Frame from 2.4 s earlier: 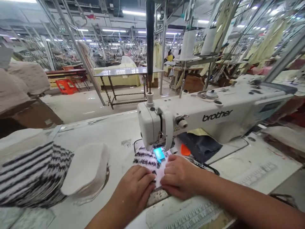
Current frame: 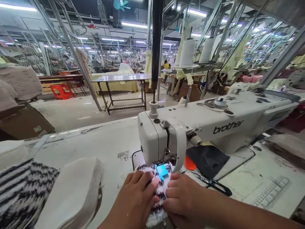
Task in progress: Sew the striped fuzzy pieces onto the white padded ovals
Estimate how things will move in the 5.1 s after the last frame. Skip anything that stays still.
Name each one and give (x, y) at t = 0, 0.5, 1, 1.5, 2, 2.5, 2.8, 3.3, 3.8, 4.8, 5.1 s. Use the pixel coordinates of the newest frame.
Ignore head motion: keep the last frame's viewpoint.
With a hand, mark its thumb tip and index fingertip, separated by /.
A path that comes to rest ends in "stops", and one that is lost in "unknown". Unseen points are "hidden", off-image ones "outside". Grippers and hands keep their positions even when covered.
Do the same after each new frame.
striped fuzzy oval with white backing: (156, 194) (157, 188) (152, 177) (145, 168) (136, 157) (135, 154) (135, 155) outside outside outside hidden
left hand: (155, 194)/(162, 181) (159, 195)/(163, 194) (159, 192)/(162, 191) (159, 186)/(161, 186) (155, 169)/(152, 175) (151, 169)/(149, 175) (150, 172)/(152, 172) outside/(121, 214) outside unknown
right hand: (171, 210)/(172, 210) (167, 205)/(169, 206) (166, 202)/(170, 204) (164, 190)/(167, 192) (166, 191)/(167, 193) (166, 192)/(164, 192) (165, 194)/(164, 196) outside/(169, 190) outside outside outside

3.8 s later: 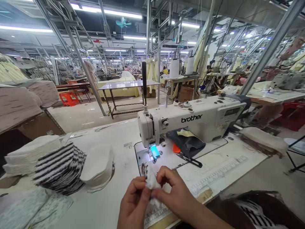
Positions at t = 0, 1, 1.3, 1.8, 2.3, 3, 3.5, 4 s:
striped fuzzy oval with white backing: (151, 181) (167, 216) outside (154, 196) (164, 215) (150, 208) (166, 219) (157, 211)
right hand: (154, 192)/(161, 185) (151, 176)/(151, 175) (144, 193)/(143, 188) (164, 183)/(160, 182) (160, 178)/(156, 168) (166, 208)/(154, 187) (168, 193)/(168, 200) (169, 207)/(167, 198)

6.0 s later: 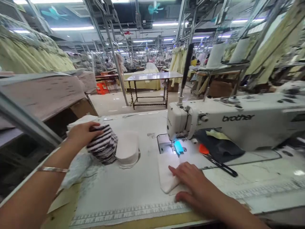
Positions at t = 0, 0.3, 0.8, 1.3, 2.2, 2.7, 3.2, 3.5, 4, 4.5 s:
striped fuzzy oval piece: (100, 135) (99, 130) (130, 145) (175, 167) (175, 163) (174, 168) stops
white padded oval: (169, 172) (174, 173) (177, 171) (179, 186) hidden hidden hidden hidden hidden hidden
left hand: (103, 130)/(100, 125) (97, 124)/(96, 126) unknown
right hand: (178, 197)/(169, 172) (182, 215)/(182, 199) (179, 194)/(177, 163) (187, 180)/(178, 180) (193, 184)/(188, 183) unknown

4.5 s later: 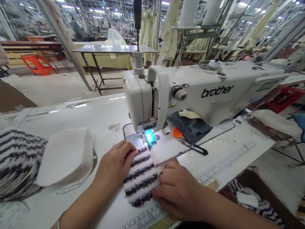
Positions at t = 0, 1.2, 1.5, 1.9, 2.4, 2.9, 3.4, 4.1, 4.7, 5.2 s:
striped fuzzy oval piece: (141, 177) (143, 164) (143, 165) (141, 156) (135, 145) (135, 142) (136, 146) (136, 154) (130, 152) (138, 149)
left hand: (135, 151)/(134, 154) (145, 149)/(147, 144) (145, 150)/(148, 144) (151, 165)/(153, 163) (143, 147)/(144, 148) (142, 146)/(143, 149) (142, 142)/(141, 144) (130, 153)/(133, 151) (115, 149)/(119, 154) (143, 151)/(150, 149)
right hand: (158, 193)/(155, 197) (153, 173)/(157, 179) (153, 172)/(156, 178) (156, 179)/(154, 179) (150, 155)/(151, 157) (149, 152)/(148, 152) (151, 147)/(152, 150) (151, 153)/(148, 153) (150, 156)/(153, 157) (152, 157)/(153, 158)

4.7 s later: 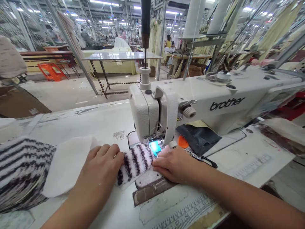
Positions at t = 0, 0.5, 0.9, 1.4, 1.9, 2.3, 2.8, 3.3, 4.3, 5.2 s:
striped fuzzy oval piece: (135, 163) (143, 160) (140, 164) (144, 164) (146, 161) (146, 163) (143, 164) (143, 166) (146, 169) (146, 167)
left hand: (119, 160)/(123, 164) (148, 162)/(155, 161) (145, 162)/(151, 162) (146, 158)/(150, 159) (147, 157)/(151, 157) (142, 168)/(147, 164) (149, 180)/(148, 187) (151, 183)/(154, 181) (149, 169)/(155, 162) (151, 173)/(156, 166)
right hand: (155, 168)/(158, 169) (157, 169)/(159, 169) (157, 163)/(157, 166) (157, 162)/(158, 164) (157, 162)/(157, 163) (158, 177)/(159, 179) (157, 187)/(163, 183) (157, 181)/(162, 184) (153, 184)/(158, 181) (158, 179)/(158, 183)

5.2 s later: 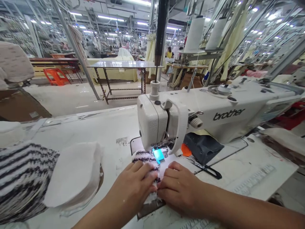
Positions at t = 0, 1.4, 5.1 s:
striped fuzzy oval piece: (149, 175) (132, 140) outside
left hand: (155, 182)/(160, 174) (148, 154)/(146, 160) unknown
right hand: (162, 188)/(162, 193) (159, 168)/(156, 167) outside

